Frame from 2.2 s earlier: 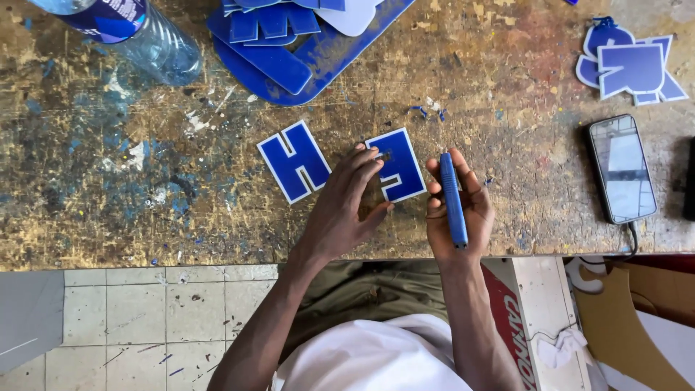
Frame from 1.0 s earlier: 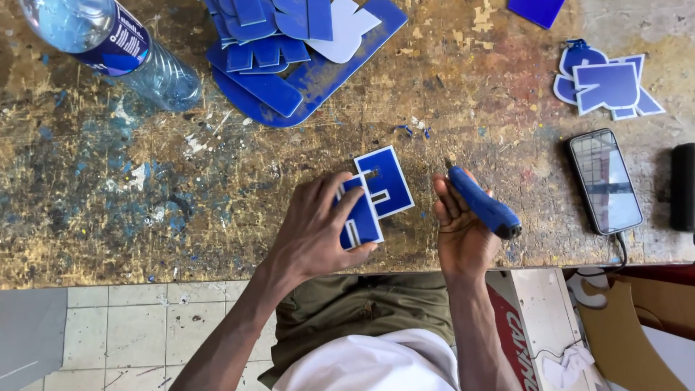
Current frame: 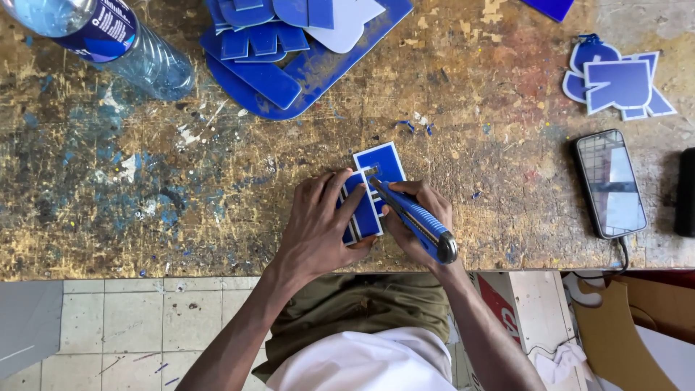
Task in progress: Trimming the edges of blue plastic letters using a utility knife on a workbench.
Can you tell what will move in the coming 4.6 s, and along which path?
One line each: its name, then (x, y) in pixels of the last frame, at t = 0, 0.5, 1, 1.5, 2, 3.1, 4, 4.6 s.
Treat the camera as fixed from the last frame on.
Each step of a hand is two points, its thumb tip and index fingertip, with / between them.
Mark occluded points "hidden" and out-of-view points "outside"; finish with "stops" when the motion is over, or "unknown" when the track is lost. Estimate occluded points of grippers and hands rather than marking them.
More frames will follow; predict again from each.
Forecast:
blue utility knife: (414, 218) (412, 219) (411, 220) (410, 219) (410, 220) (402, 227) (407, 237) (413, 232)
blue plastic letter H: (353, 209) (353, 208) (352, 209) (352, 209) (352, 210) (349, 209) (350, 209) (317, 201)
left hand: (374, 239)/(360, 190) (373, 241)/(360, 192) (375, 239)/(361, 191) (374, 240)/(361, 191) (373, 238)/(361, 190) (377, 236)/(363, 188) (374, 238)/(362, 188) (351, 220)/(358, 196)
right hand: (387, 204)/(391, 188) (390, 203)/(390, 188) (389, 205)/(390, 189) (388, 203)/(389, 187) (387, 204)/(389, 187) (382, 211)/(380, 193) (385, 216)/(385, 205) (391, 215)/(391, 203)

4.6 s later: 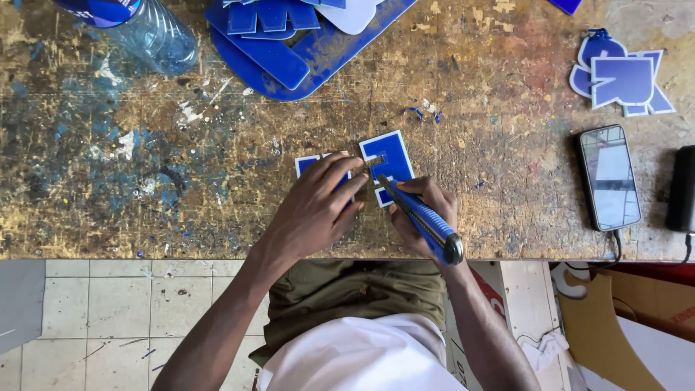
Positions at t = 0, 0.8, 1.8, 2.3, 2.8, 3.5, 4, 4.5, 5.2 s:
blue utility knife: (421, 218) (457, 217) (440, 194) (442, 192) (439, 190) (438, 187) (439, 189) (436, 189) (429, 188)
blue plastic letter E: (388, 167) (387, 160) (388, 161) (390, 147) stops
left hand: (358, 205)/(365, 181) (402, 181)/(388, 185) (381, 189)/(389, 166) (393, 169)/(387, 159) (394, 165)/(383, 157) (391, 167)/(386, 160) (372, 187)/(393, 171) (375, 188)/(396, 172) (377, 188)/(395, 158)
right hand: (399, 201)/(400, 189) (432, 195)/(449, 188) (443, 198)/(437, 162) (441, 201)/(440, 169) (440, 197)/(438, 172) (442, 196)/(437, 172) (443, 196)/(436, 173) (438, 198)/(431, 174) (430, 190)/(420, 162)

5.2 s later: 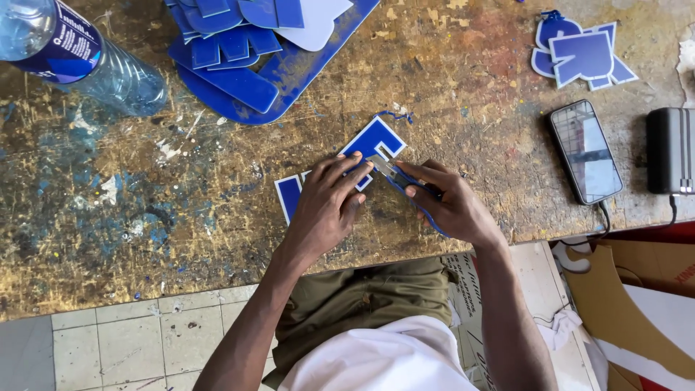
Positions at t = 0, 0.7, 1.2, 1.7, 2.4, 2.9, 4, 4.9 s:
blue utility knife: (410, 189) (422, 203) (463, 184) (461, 185) (419, 194) (414, 193) (414, 188) (414, 187)
left hand: (361, 196)/(373, 165) (392, 176)/(390, 154) (408, 112)/(417, 108) (389, 112)/(399, 115) (368, 178)/(373, 171) (370, 183)/(373, 178) (371, 183)/(374, 178) (371, 180)/(374, 171)
right hand: (412, 191)/(398, 164) (428, 208)/(418, 174) (468, 185)/(474, 158) (467, 186)/(470, 159) (421, 205)/(411, 182) (422, 201)/(415, 183) (423, 197)/(408, 173) (418, 197)/(409, 175)

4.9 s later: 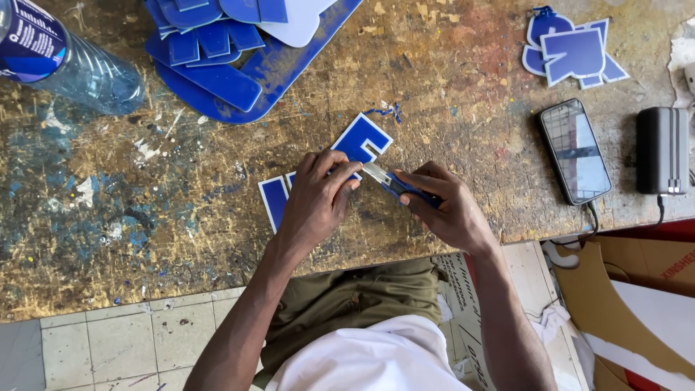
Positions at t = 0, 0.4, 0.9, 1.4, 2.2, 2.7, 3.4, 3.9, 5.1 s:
blue utility knife: (401, 188) (394, 187) (390, 159) (373, 144) (374, 143) (372, 144) (349, 149) stops
blue plastic letter E: (356, 149) (355, 150) (354, 156) (355, 156) (355, 159) (355, 159) (343, 152) stops
left hand: (357, 181)/(361, 171) (358, 175)/(356, 165) (352, 167)/(353, 174) (343, 171)/(345, 179) (338, 169)/(342, 178) (339, 165)/(342, 169) (337, 169)/(337, 171) (344, 182)/(337, 167) (343, 183)/(341, 161)
right hand: (405, 198)/(397, 175) (402, 195)/(393, 170) (379, 181)/(390, 130) (367, 166)/(375, 132) (368, 166)/(374, 129) (366, 167)/(373, 129) (348, 169)/(345, 127) (356, 170)/(344, 125) (354, 171)/(342, 124)

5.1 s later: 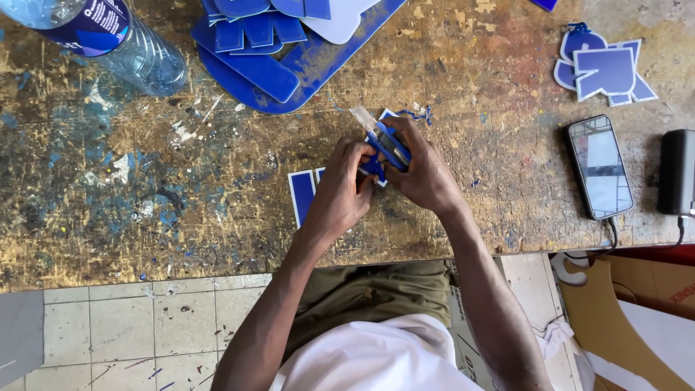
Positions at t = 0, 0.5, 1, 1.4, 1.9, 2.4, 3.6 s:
blue utility knife: (387, 144) (398, 137) (459, 102) (444, 97) (462, 121) (451, 147) (436, 190)
blue plastic letter E: (381, 149) (383, 152) (391, 148) (386, 154) (392, 159) (414, 160) (391, 178)
left hand: (375, 179)/(376, 157) (374, 177)/(376, 157) (376, 179)/(379, 162) (368, 189)/(378, 172) (385, 189)/(381, 146) (413, 184)/(407, 153) (379, 233)/(382, 139)
right hand: (386, 168)/(380, 121) (400, 171)/(393, 128) (444, 125)/(460, 86) (426, 120)/(441, 82) (438, 133)/(455, 109) (425, 159)/(450, 136) (411, 190)/(426, 168)

